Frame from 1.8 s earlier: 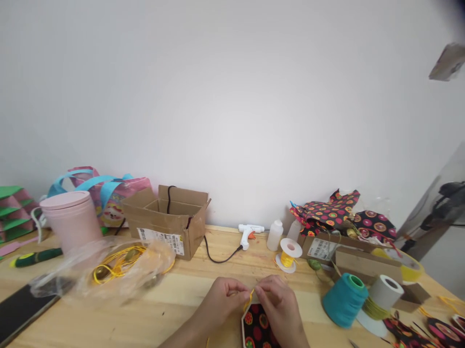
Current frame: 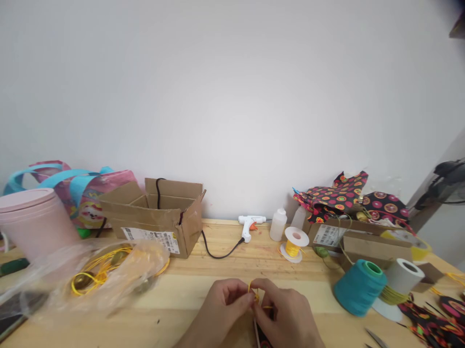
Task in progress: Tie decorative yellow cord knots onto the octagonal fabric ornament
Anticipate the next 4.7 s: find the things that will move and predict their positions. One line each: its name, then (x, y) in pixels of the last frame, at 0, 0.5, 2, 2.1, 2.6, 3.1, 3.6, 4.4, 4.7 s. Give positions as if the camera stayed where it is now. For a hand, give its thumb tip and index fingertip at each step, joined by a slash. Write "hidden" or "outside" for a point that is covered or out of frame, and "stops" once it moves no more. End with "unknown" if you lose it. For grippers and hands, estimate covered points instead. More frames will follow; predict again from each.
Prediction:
yellow knotted cord: (255, 295) (251, 294) (253, 305) (252, 303) (257, 296) (254, 297) (255, 298) (256, 301) (258, 303)
left hand: (256, 293)/(257, 302) (252, 292)/(252, 292) (245, 293)/(251, 288) (244, 293)/(250, 287) (257, 299)/(259, 302) (256, 300)/(254, 303) (255, 300)/(252, 303) (254, 298)/(259, 305) (256, 299)/(259, 310)
right hand: (256, 300)/(250, 291) (259, 300)/(254, 302) (273, 339)/(268, 297) (261, 318)/(260, 300) (264, 294)/(259, 306) (279, 277)/(276, 292) (282, 276)/(278, 279) (266, 297)/(257, 303) (267, 300)/(258, 306)

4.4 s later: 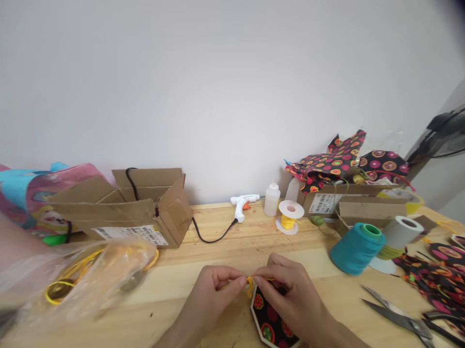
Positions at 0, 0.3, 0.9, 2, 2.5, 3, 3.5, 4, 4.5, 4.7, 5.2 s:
octagonal patterned fabric ornament: (275, 315) (275, 315) (275, 315) (275, 315) (275, 315) (279, 320) (275, 324) (274, 326) (284, 323) stops
right hand: (259, 276)/(251, 283) (260, 280)/(252, 287) (259, 274)/(255, 282) (260, 274)/(255, 283) (260, 275)/(255, 282) (262, 271)/(258, 279) (259, 276)/(259, 284) (256, 284)/(258, 293) (271, 258)/(279, 273) (255, 279)/(255, 284) (279, 259)/(281, 274)

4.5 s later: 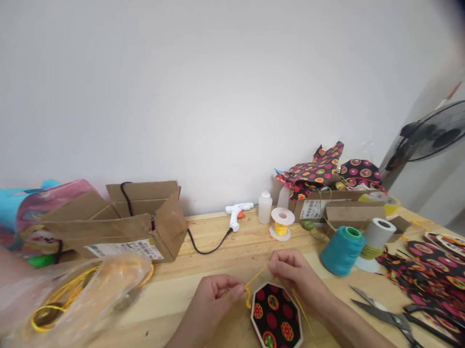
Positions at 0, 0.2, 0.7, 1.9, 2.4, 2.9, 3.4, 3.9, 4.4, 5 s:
right hand: (265, 265)/(272, 279) (251, 287)/(251, 293) (272, 265)/(274, 280) (269, 258)/(274, 273) (272, 255)/(273, 266) (249, 303)/(238, 271) (252, 299)/(247, 296) (254, 295)/(247, 295) (247, 295)/(239, 293) unknown

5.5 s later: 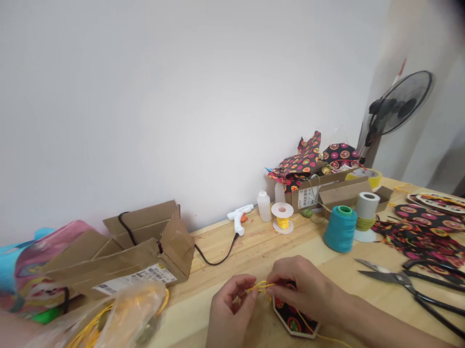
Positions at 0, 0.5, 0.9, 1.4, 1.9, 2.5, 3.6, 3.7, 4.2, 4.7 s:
octagonal patterned fabric ornament: (295, 311) (295, 311) (295, 311) (295, 311) (295, 311) (295, 311) (289, 305) stops
left hand: (258, 290)/(256, 283) (266, 291)/(266, 290) (265, 289)/(262, 292) (266, 288)/(262, 292) (267, 293)/(265, 298) (264, 291)/(267, 292) (264, 291)/(264, 293) (266, 291)/(265, 295) (263, 290)/(264, 290) (265, 289)/(267, 295)
right hand: (270, 288)/(270, 293) (267, 284)/(265, 291) (271, 272)/(268, 280) (282, 242)/(279, 249) (272, 273)/(267, 264) (269, 287)/(266, 293) (268, 280)/(271, 289) stops

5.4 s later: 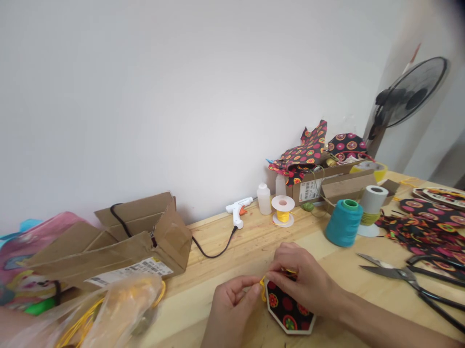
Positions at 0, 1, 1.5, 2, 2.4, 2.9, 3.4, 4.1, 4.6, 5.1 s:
yellow knotted cord: (262, 285) (262, 284) (262, 285) (264, 288) (266, 291) (267, 289) (265, 286) (263, 285) (259, 286) (252, 288)
octagonal patterned fabric ornament: (291, 304) (291, 303) (289, 304) (293, 309) (293, 308) (294, 306) (294, 304) (297, 318) (293, 322) (293, 322)
left hand: (264, 285)/(266, 285) (263, 284)/(262, 286) (262, 285)/(263, 282) (266, 287)/(266, 290) (265, 288)/(266, 291) (267, 290)/(270, 290) (266, 287)/(270, 285) (262, 284)/(265, 288) (257, 281)/(259, 287) (254, 285)/(256, 291)
right hand: (269, 273)/(272, 282) (279, 257)/(269, 254) (268, 276)/(264, 282) (270, 274)/(272, 281) (270, 275)/(272, 281) (271, 274)/(271, 279) (271, 270)/(274, 278) (275, 260)/(282, 268) (290, 253)/(269, 246) (265, 309)/(240, 260)

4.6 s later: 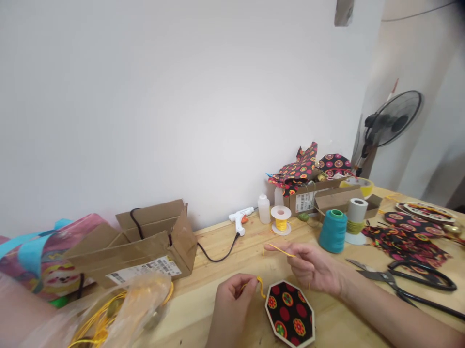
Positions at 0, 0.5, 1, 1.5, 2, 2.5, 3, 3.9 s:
left hand: (259, 277)/(260, 283) (256, 280)/(258, 286) (256, 274)/(255, 282) (255, 274)/(252, 272) (252, 274)/(246, 257) (255, 278)/(249, 262) (252, 279)/(250, 265) (261, 284)/(257, 288)
right hand: (287, 253)/(269, 247) (265, 301)/(244, 260) (264, 278)/(264, 281) (260, 282)/(258, 280) (261, 285)/(254, 283) (267, 261)/(268, 266) (260, 315)/(257, 274) (261, 275)/(258, 283)

